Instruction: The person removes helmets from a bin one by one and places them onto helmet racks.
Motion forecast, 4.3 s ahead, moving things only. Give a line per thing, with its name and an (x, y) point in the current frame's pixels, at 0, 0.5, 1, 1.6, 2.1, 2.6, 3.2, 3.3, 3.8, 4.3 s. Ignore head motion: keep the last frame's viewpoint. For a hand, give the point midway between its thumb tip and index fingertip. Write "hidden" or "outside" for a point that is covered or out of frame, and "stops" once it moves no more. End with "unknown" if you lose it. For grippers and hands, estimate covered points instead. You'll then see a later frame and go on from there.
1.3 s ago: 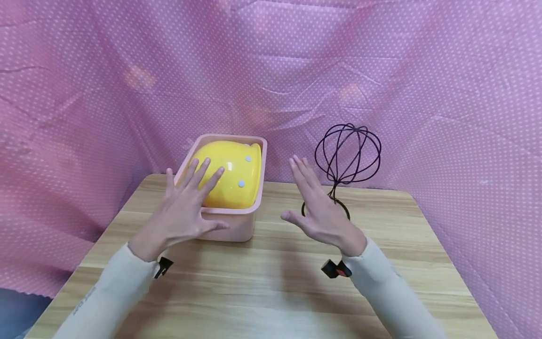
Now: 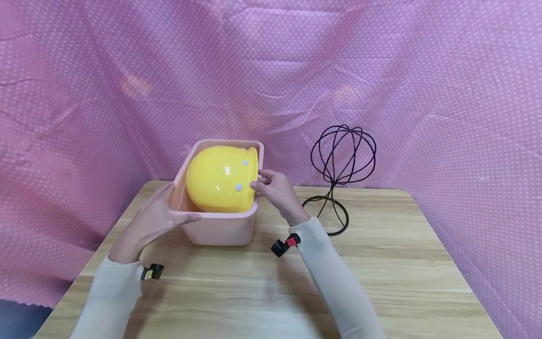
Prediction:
yellow hard hat: (222, 179) (222, 178) (223, 179) (222, 178) (222, 172) (229, 162) (237, 142) (237, 138) (249, 121) (277, 105)
right hand: (250, 178) (246, 182) (246, 179) (246, 176) (250, 172) (260, 166) (272, 157) (274, 154) (289, 143) (318, 132)

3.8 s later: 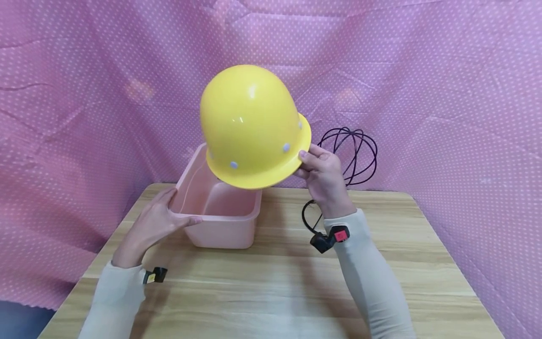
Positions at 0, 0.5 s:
yellow hard hat: (253, 127) (281, 111)
right hand: (293, 149) (322, 137)

